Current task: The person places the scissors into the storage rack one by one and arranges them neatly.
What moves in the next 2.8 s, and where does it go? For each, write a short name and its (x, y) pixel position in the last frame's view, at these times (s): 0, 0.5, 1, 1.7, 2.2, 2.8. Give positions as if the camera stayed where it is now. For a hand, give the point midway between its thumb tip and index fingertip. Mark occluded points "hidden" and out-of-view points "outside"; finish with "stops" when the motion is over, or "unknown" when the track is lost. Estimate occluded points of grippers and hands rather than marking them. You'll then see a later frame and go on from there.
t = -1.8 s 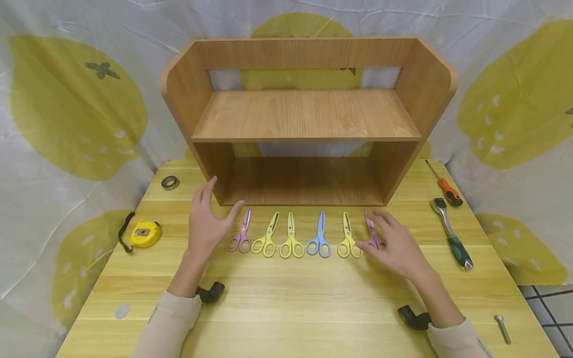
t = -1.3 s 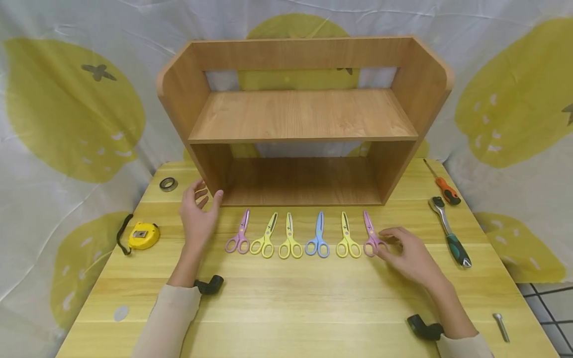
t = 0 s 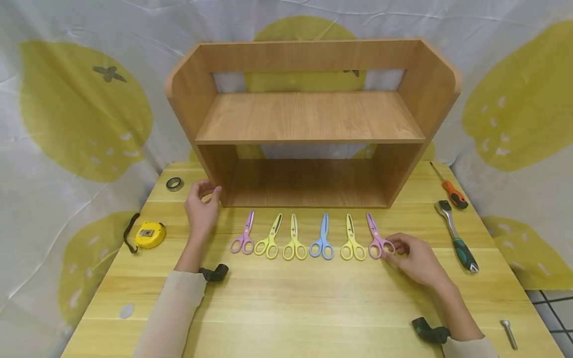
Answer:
pink scissors: (377, 239) (376, 232) (356, 214) (312, 153) (277, 113) (234, 111)
right hand: (379, 250) (379, 241) (360, 226) (316, 166) (275, 123) (228, 116)

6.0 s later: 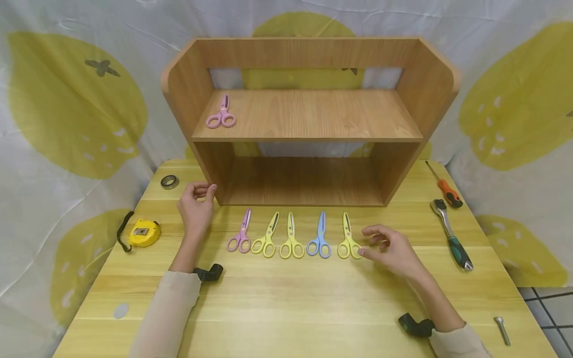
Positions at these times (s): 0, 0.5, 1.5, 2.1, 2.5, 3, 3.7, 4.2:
yellow scissors: (348, 239) (348, 239) (351, 240) (348, 229) (338, 205) (303, 135) (262, 108) (253, 112)
right hand: (355, 243) (351, 250) (350, 250) (349, 240) (341, 220) (303, 146) (259, 114) (247, 116)

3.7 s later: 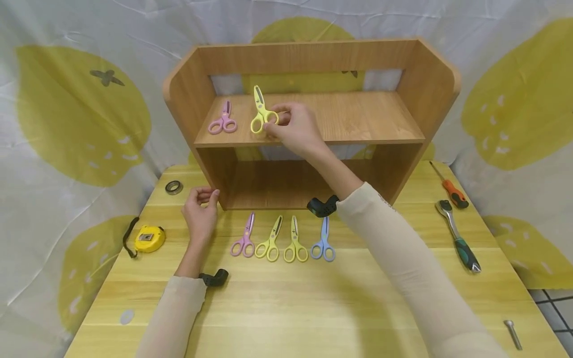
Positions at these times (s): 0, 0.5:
right hand: (259, 118) (248, 121)

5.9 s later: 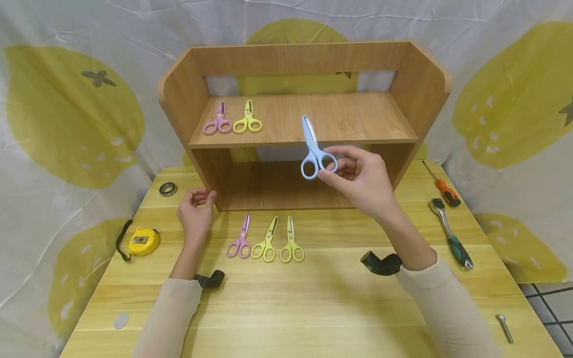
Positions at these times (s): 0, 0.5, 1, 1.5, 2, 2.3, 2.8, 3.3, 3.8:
blue scissors: (315, 152) (292, 118) (281, 115) stops
right hand: (316, 164) (289, 124) (277, 120) (275, 127) (282, 121) (297, 131) (318, 168) (313, 219) (300, 242)

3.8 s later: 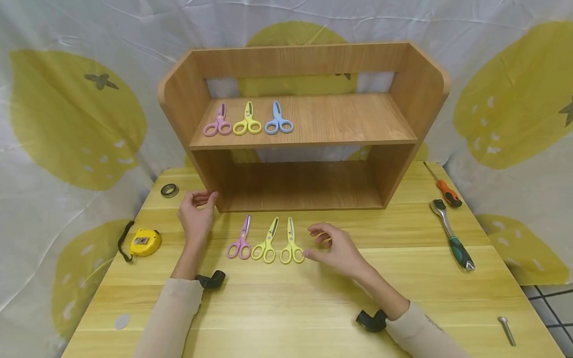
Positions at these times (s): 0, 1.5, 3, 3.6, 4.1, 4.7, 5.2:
yellow scissors: (291, 244) (291, 244) (312, 197) (329, 119) (316, 113) (309, 119) (309, 119)
right hand: (299, 243) (290, 257) (316, 209) (330, 130) (314, 118) (308, 127) (317, 125)

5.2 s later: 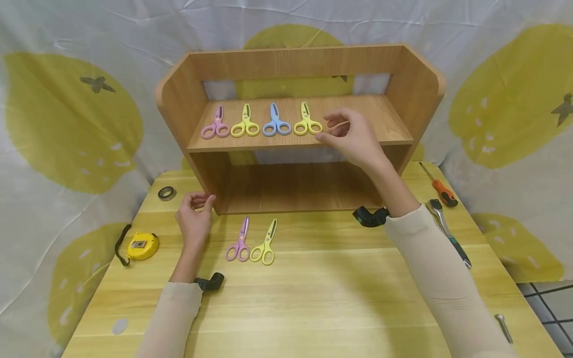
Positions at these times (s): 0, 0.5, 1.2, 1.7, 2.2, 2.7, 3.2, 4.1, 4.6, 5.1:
yellow scissors: (267, 244) (267, 244) (267, 244) (267, 244) (267, 244) (267, 244) (269, 244) (281, 229) (305, 186) (340, 127)
right hand: (315, 126) (313, 165) (278, 225) (267, 244) (261, 255) (258, 259) (267, 255) (282, 237) (308, 198) (342, 135)

